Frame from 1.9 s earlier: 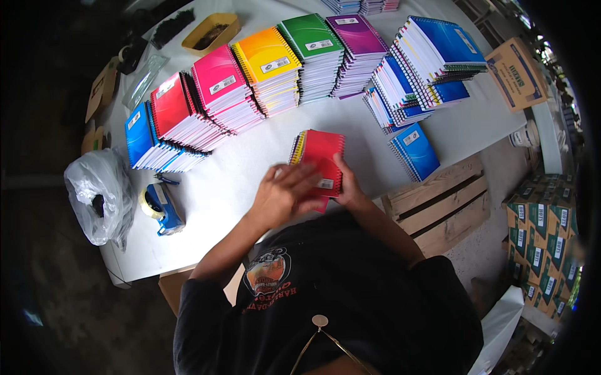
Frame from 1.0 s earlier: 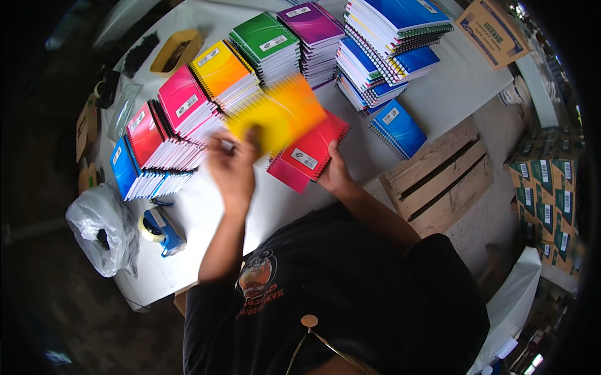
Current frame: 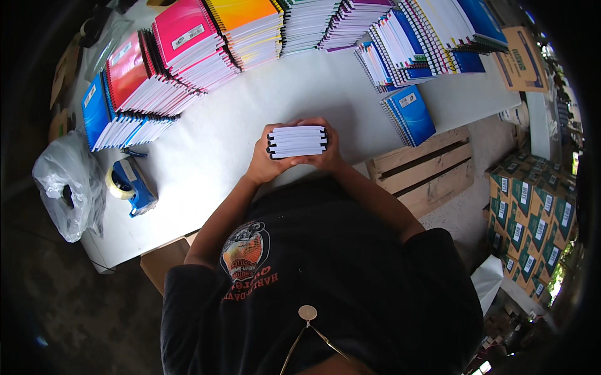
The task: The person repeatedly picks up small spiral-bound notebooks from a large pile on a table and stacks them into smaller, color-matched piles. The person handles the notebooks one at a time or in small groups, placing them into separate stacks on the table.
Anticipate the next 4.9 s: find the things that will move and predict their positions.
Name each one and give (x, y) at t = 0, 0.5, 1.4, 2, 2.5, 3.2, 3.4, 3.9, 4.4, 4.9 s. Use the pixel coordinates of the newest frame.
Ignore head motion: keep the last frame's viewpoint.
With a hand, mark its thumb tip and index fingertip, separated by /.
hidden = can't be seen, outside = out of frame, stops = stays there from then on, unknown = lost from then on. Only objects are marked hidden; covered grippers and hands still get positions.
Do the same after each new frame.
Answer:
bundle of assorted spiral notebooks: (297, 142) (296, 146) (313, 115) (294, 124) (288, 118) (304, 134) (300, 129) (430, 126) (417, 108) (415, 109)
left hand: (303, 160)/(287, 128) (296, 157)/(286, 131) (317, 5)/outside (119, 116)/(97, 108) (290, 163)/(292, 153) (299, 157)/(288, 110) (294, 152)/(297, 125) (408, 136)/(397, 98) (404, 108)/(377, 92) (412, 115)/(396, 110)
right hand: (292, 165)/(301, 126) (292, 164)/(299, 126) (332, 109)/(311, 100) (312, 117)/(293, 113) (299, 131)/(296, 108) (295, 158)/(327, 108) (294, 154)/(318, 112) (414, 140)/(416, 129) (416, 130)/(435, 122) (393, 138)/(434, 124)

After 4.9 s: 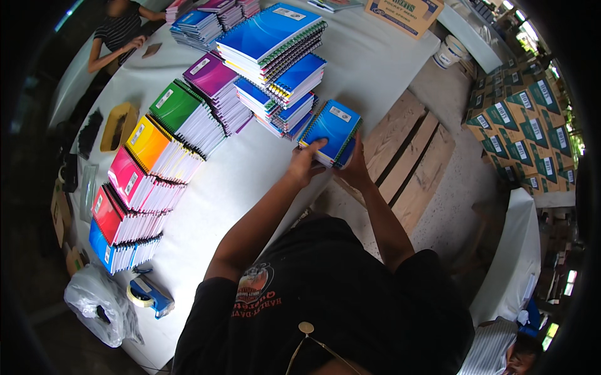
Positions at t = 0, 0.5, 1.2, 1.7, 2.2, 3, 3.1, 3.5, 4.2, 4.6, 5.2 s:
bundle of assorted spiral notebooks: hidden (210, 72) (255, 231) (261, 179) (251, 194) (245, 204) (245, 198) (244, 170) (233, 195) (232, 202) (230, 215)
pink spiral notebook: hidden hidden hidden hidden hidden hidden hidden hidden (123, 180) (146, 179) (207, 254)
left hand: (324, 140)/(319, 142) (224, 89)/(213, 66) (225, 204)/(227, 200) (183, 144)/(173, 124) (175, 167)/(157, 148) (178, 176)/(160, 160) (171, 166)/(154, 147) (207, 191)/(193, 194) (217, 221)/(204, 206) (159, 215)/(149, 205) (128, 233)/(116, 221)
right hand: (331, 166)/(358, 130) (346, 175)/(378, 152) (273, 171)/(239, 205) (266, 166)/(251, 166) (252, 171)/(235, 182) (248, 189)/(229, 198) (248, 187)/(231, 190) (249, 174)/(240, 160) (237, 179)/(226, 183) (237, 179)/(224, 186) (230, 204)/(221, 207)

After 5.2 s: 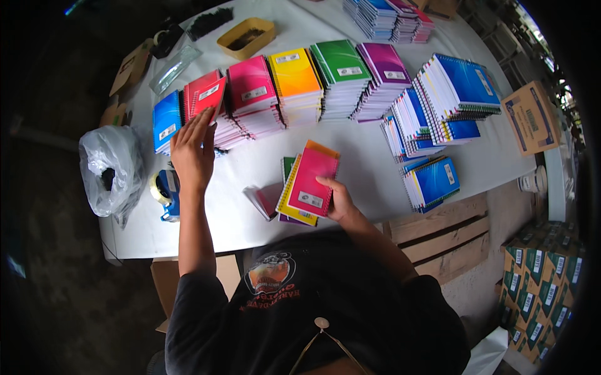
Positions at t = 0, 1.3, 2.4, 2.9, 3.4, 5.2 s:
pink spiral notebook: (264, 200) (256, 176) hidden hidden hidden hidden
left hand: (211, 128)/(209, 109) (279, 190)/(246, 166) (303, 207)/(290, 166) (317, 207)/(303, 176) (307, 204)/(296, 179) (309, 205)/(289, 168)
right hand: (320, 175)/(306, 171) (330, 170)/(324, 161) (310, 213)/(322, 159) (307, 212)/(315, 169) (314, 193)/(308, 172) (300, 208)/(314, 166)

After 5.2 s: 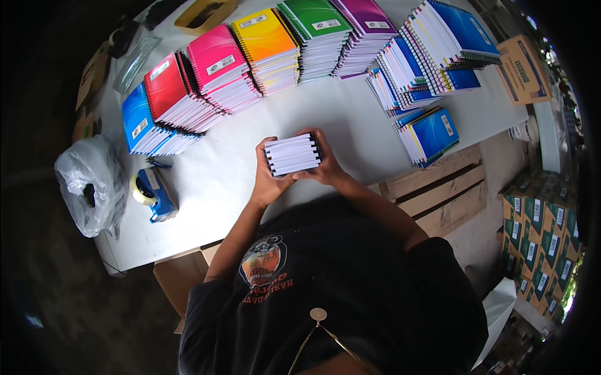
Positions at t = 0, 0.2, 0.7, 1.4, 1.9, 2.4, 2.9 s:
bundle of assorted spiral notebooks: (292, 155) (292, 155) (399, 159) (444, 128) stops
purple spiral notebook: (364, 15) (364, 15) (364, 15) (364, 15) (353, 10) (379, 155) (357, 109)
green spiral notebook: (315, 18) (315, 18) (315, 18) (315, 18) (315, 18) (315, 18) (366, 126)
left hand: (302, 175)/(273, 138) (298, 177)/(292, 152) (390, 195)/(387, 170) (400, 111)/(397, 113) (345, 15)/(339, 6) (369, 96)/(373, 60) (328, 117)/(304, 103)
right hand: (293, 180)/(300, 132) (294, 178)/(299, 139) (398, 194)/(410, 161) (461, 140)/(452, 136) (491, 162)/(504, 154) (388, 135)/(359, 129) (370, 123)/(357, 109)

